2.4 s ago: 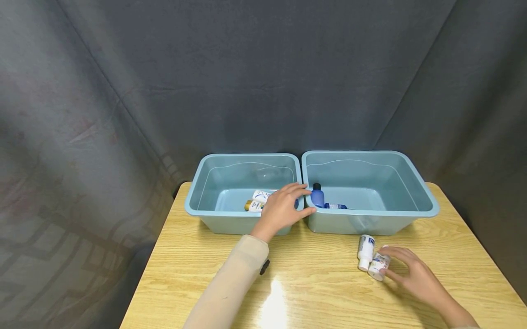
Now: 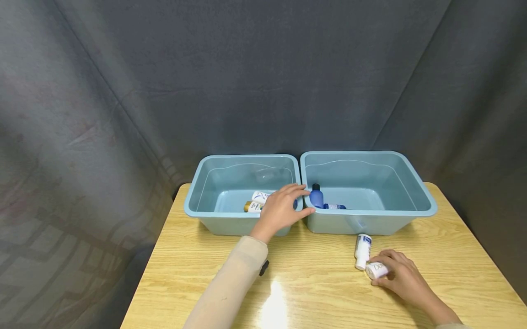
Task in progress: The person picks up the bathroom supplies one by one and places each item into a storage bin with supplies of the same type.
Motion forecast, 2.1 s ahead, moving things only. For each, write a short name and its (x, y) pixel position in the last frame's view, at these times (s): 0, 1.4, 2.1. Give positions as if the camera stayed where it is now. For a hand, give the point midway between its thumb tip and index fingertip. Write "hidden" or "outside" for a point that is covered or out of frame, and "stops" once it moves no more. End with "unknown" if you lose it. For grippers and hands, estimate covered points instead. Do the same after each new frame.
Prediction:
small white jar: (378, 269) (382, 263) (394, 246)
right hand: (375, 277) (383, 269) (393, 250)

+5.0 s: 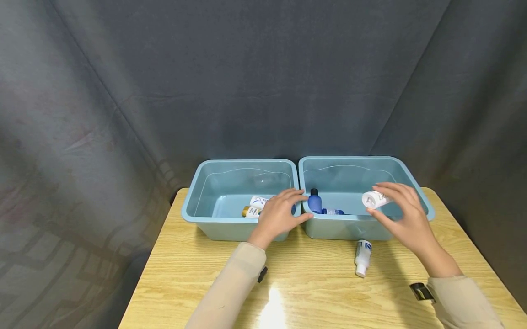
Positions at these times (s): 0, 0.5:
small white jar: (375, 198) (363, 199)
right hand: (378, 202) (365, 203)

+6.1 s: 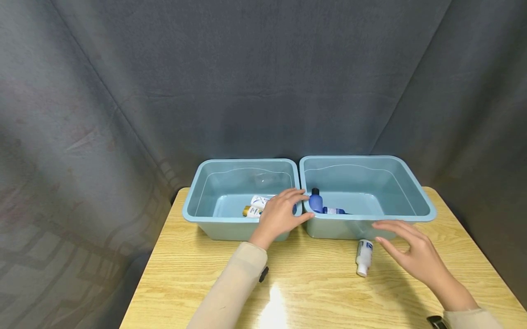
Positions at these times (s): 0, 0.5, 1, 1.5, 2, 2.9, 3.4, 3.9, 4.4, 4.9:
right hand: (380, 236) (382, 246) (383, 252) (379, 259) (372, 263) (365, 264) (366, 268) (369, 267) stops

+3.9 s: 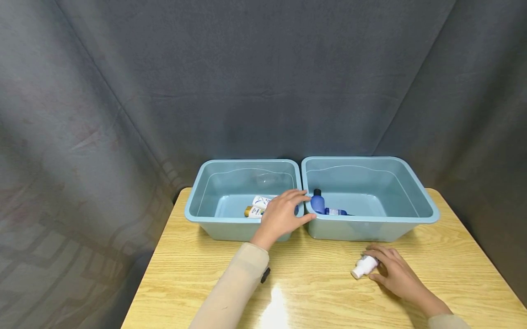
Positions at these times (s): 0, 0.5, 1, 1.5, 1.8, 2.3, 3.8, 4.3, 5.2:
white bottle with blue label: (366, 265) (366, 268) (365, 267) (366, 266) (367, 263) (373, 255) (382, 225) (375, 216) (365, 206)
right hand: (371, 268) (372, 272) (372, 272) (373, 271) (376, 267) (383, 258) (394, 230) (385, 221) (374, 211)

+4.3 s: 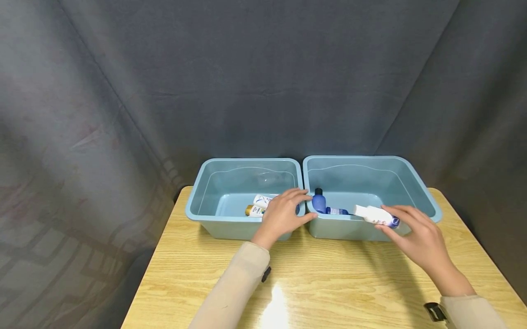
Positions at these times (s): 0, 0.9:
white bottle with blue label: (377, 216) (366, 206)
right hand: (387, 221) (375, 211)

